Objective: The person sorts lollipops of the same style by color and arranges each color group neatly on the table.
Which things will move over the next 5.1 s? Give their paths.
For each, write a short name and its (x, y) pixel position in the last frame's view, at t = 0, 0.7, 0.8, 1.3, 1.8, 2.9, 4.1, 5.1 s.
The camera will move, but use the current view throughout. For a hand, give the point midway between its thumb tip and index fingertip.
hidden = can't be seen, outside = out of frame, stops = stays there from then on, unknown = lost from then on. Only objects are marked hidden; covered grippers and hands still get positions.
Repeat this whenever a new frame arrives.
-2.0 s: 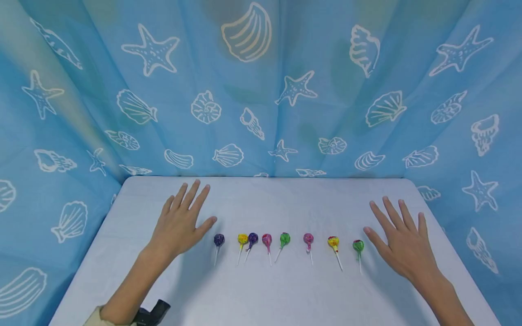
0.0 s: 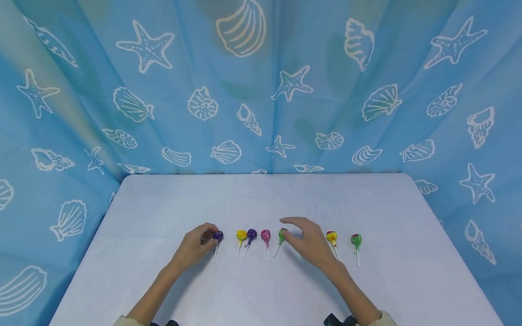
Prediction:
purple lollipop: (219, 236) (219, 236) (219, 236) (219, 236) (217, 234) (218, 196) stops
purple lollipop: (251, 235) (251, 235) (251, 235) (251, 235) (252, 235) (253, 236) (255, 218) (232, 196)
left hand: (224, 234) (225, 234) (225, 234) (224, 233) (222, 231) (222, 193) stops
right hand: (284, 225) (260, 228) (260, 228) (258, 230) (258, 230) (259, 230) (260, 214) (239, 193)

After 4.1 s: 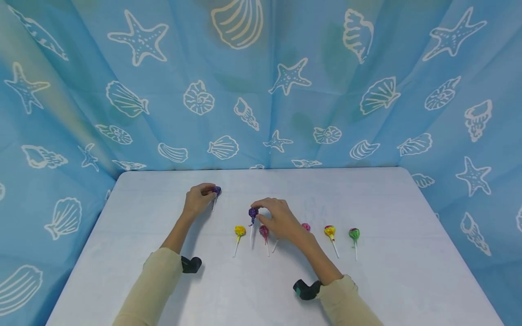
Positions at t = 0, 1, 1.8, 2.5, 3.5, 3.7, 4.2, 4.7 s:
purple lollipop: (253, 214) (230, 192) stops
left hand: (220, 188) (221, 188) (221, 188) (221, 188) (218, 191) (219, 197) (234, 213) (244, 222)
right hand: (258, 210) (236, 189) (233, 188) (233, 187) (244, 187) (249, 188) (267, 193) (299, 197)

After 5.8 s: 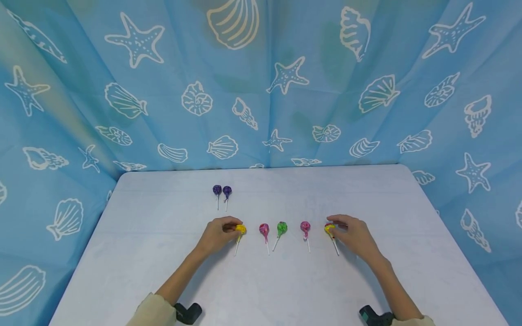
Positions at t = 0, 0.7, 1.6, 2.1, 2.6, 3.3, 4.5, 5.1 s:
yellow lollipop: (241, 230) (225, 226) (214, 223) stops
yellow lollipop: (329, 230) (329, 230) (328, 225) (299, 212) (262, 211) (228, 217) (225, 219) (224, 219)
left hand: (247, 226) (231, 223) (220, 219) stops
right hand: (331, 223) (330, 226) (327, 222) (300, 209) (265, 208) (233, 212) stops

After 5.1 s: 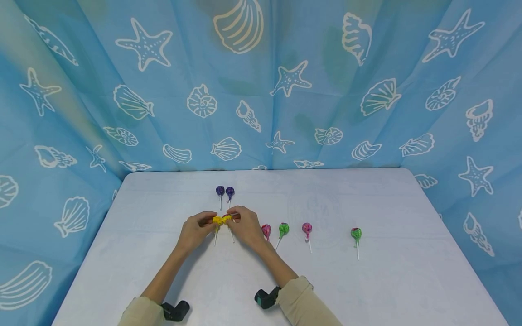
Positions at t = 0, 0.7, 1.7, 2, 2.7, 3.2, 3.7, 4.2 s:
left hand: (223, 217) (227, 214) (264, 222) (268, 223) (269, 225) (270, 225) (271, 225) (268, 228)
right hand: (232, 214) (245, 206) (301, 208) (309, 214) (309, 223) stops

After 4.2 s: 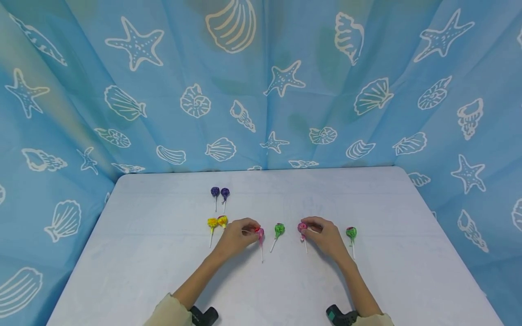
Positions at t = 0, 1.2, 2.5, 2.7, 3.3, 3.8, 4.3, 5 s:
pink lollipop: (260, 234) (211, 257) stops
pink lollipop: (302, 228) (302, 229) (233, 252) (229, 252) stops
left hand: (264, 229) (217, 250) (216, 248) (216, 248) (216, 247) (216, 247) (215, 246) (212, 239)
right hand: (304, 223) (303, 223) (238, 246) (234, 246) stops

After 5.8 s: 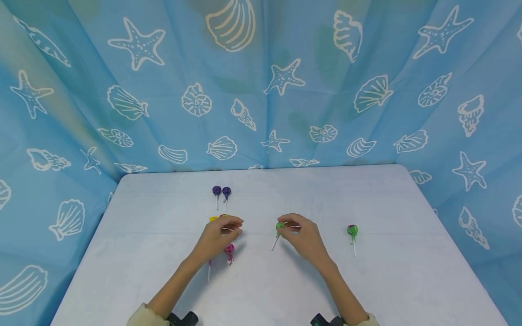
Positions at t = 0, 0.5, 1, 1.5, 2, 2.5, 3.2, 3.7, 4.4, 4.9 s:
green lollipop: (281, 227) (281, 227) (281, 227) (281, 227) (281, 227) (266, 214) (248, 194) stops
green lollipop: (352, 231) (352, 231) (352, 231) (352, 231) (352, 230) (352, 231) (352, 231) (344, 226) (285, 194) (260, 193)
left hand: (247, 225) (271, 220) (284, 217) (287, 222) (286, 223) (272, 210) (254, 191) stops
right hand: (282, 223) (324, 219) (351, 218) (354, 222) (352, 225) (352, 225) (352, 225) (344, 222) (288, 192) (264, 190)

